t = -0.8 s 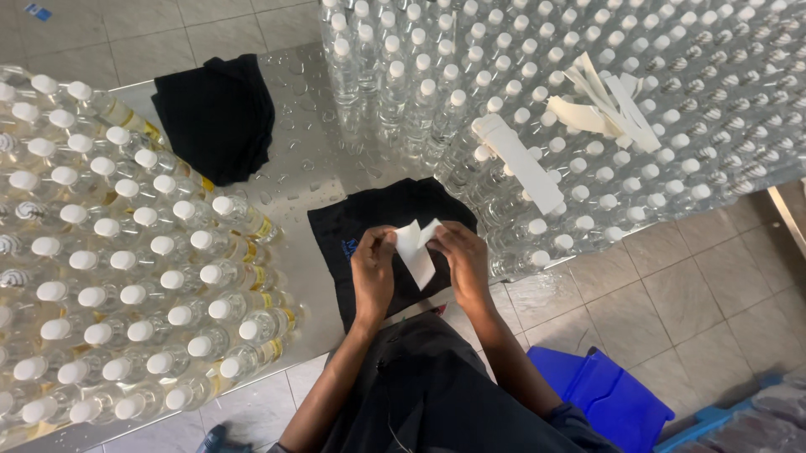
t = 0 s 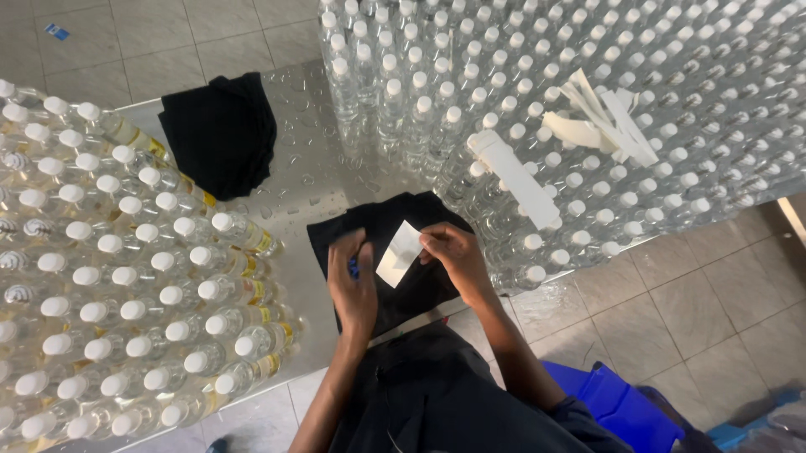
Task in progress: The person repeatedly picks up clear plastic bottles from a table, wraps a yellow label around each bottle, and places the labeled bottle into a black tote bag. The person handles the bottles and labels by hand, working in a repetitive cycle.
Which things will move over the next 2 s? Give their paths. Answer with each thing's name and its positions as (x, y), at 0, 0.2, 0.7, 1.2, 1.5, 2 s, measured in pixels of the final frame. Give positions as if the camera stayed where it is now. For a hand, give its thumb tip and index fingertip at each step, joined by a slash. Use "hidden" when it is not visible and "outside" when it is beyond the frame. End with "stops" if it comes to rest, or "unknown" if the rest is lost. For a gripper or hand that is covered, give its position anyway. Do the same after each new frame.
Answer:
yellow label with white backing: (399, 254) (410, 248) (415, 264) (382, 278) (358, 291) (347, 317)
clear plastic bottle with white cap: (510, 278) (510, 278) (510, 278) (510, 278) (508, 278) (390, 266)
left hand: (374, 250)/(367, 231) (411, 273)/(395, 238) (402, 254)/(416, 255) (341, 262)/(350, 262) (316, 276)/(325, 277) (304, 307)/(318, 303)
right hand: (420, 240)/(417, 237) (415, 245)/(410, 242) (417, 270)/(414, 261) (522, 271)/(540, 260) (513, 266)/(524, 263) (367, 226)/(385, 232)

